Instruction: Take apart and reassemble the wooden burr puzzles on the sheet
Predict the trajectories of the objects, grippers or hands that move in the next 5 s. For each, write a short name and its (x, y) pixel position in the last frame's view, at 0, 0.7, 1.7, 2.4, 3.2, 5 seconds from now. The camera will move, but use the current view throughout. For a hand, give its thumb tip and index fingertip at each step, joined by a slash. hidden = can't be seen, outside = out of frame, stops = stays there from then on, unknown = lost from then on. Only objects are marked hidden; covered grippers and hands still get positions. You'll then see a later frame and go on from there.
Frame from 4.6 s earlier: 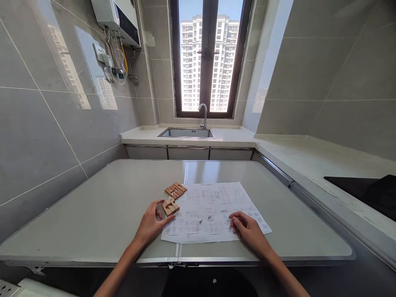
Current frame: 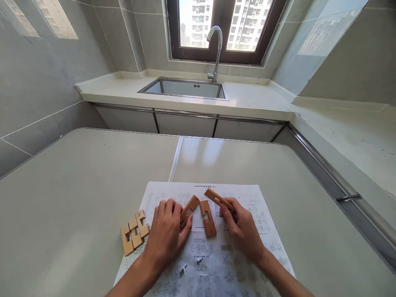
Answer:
left hand: (189, 215)/(184, 219) (203, 224)/(201, 238) (201, 224)/(198, 239) (201, 224)/(198, 239) (201, 220)/(201, 237) unknown
right hand: (223, 205)/(218, 206) (220, 217)/(210, 201) (218, 220)/(208, 199) (217, 217)/(206, 204) (220, 217)/(210, 201) (211, 227)/(202, 210)

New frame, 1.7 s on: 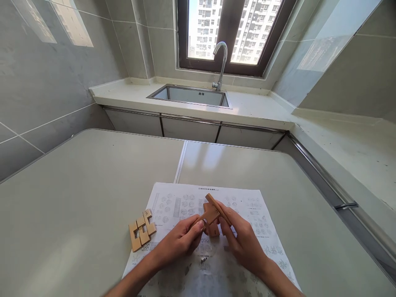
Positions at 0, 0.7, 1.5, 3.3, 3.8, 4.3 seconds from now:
right hand: (222, 219)/(213, 199) (222, 216)/(211, 203) (225, 217)/(215, 200) (216, 226)/(208, 208) (216, 223)/(209, 209) (217, 221)/(209, 209)

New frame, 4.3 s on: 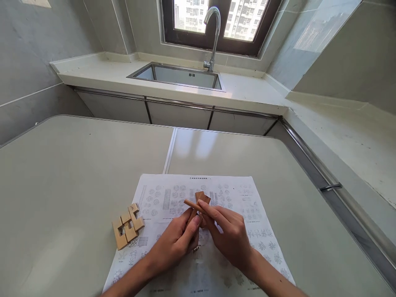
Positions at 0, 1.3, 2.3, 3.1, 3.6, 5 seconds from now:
dark brown wooden burr puzzle: (198, 206) (184, 198) (196, 200) (200, 207) (199, 213) (251, 187)
left hand: (203, 216)/(199, 230) (181, 197)/(185, 215) (193, 208)/(198, 219) (196, 215)/(201, 232) (195, 220)/(199, 242) (145, 237)/(134, 211)
right hand: (207, 213)/(199, 202) (205, 213)/(207, 210) (220, 198)/(213, 199) (214, 208)/(209, 203) (208, 218)/(203, 225) (254, 192)/(258, 192)

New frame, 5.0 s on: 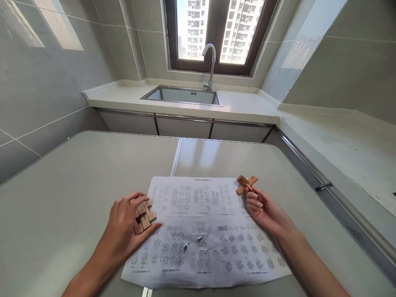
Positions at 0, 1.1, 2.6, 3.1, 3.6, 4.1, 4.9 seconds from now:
light wooden burr puzzle: (144, 217) (203, 210) (203, 200) (203, 199) (204, 201) (197, 195) (203, 201)
left hand: (158, 223)/(149, 202) (206, 224)/(209, 197) (205, 213)/(202, 188) (209, 218)/(205, 189) (210, 222)/(206, 191) (201, 204)/(195, 183) (202, 212)/(205, 191)
right hand: (250, 188)/(253, 188) (222, 196)/(221, 202) (215, 201)/(209, 196) (213, 205)/(209, 198) (215, 205)/(210, 199) (206, 217)/(209, 208) (214, 208)/(211, 204)

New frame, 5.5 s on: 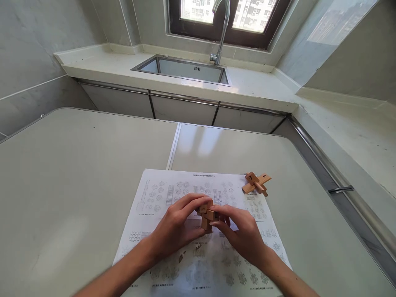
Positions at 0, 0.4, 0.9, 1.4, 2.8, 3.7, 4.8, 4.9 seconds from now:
dark brown wooden burr puzzle: (256, 183) (256, 183) (256, 183) (256, 183) (256, 183) (256, 183) (256, 183) (263, 179)
light wooden burr puzzle: (208, 215) (208, 216) (226, 189) (233, 185) (239, 179) stops
left hand: (206, 224)/(213, 202) (211, 236)/(214, 201) (203, 210)/(198, 188) (200, 207)/(199, 196) (203, 207)/(201, 215) (189, 191)/(188, 203) (196, 196)/(193, 207) (196, 196)/(193, 207)
right hand: (217, 219)/(213, 212) (216, 216)/(215, 227) (231, 192)/(226, 205) (236, 184)/(233, 192) (214, 213)/(215, 220) (235, 195)/(238, 212) (269, 177)/(263, 194) (268, 178)/(264, 193)

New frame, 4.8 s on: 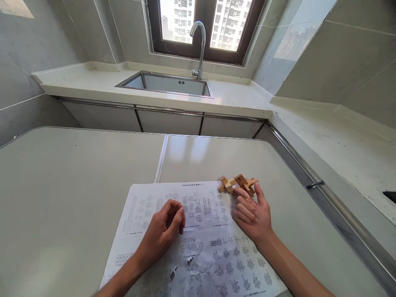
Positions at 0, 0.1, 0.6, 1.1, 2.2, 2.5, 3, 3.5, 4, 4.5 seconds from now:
dark brown wooden burr puzzle: (247, 186) (247, 185) (251, 182) (214, 234) (197, 239) (194, 234) (194, 235) (193, 237) (194, 237) (195, 232)
left hand: (185, 209)/(183, 221) (185, 210)/(183, 221) (186, 210)/(184, 221) (204, 285)/(201, 209) (210, 283)/(200, 217) (205, 268)/(195, 214) (204, 262)/(196, 214) (202, 264)/(197, 214) (207, 269)/(196, 215) (208, 262)/(198, 216)
right hand: (253, 183)/(250, 199) (252, 183)/(250, 198) (250, 185)/(255, 202) (217, 261)/(236, 267) (211, 230)/(202, 251) (214, 229)/(207, 232) (212, 231)/(205, 233) (212, 233)/(205, 235) (214, 226)/(208, 226) (210, 229)/(205, 222)

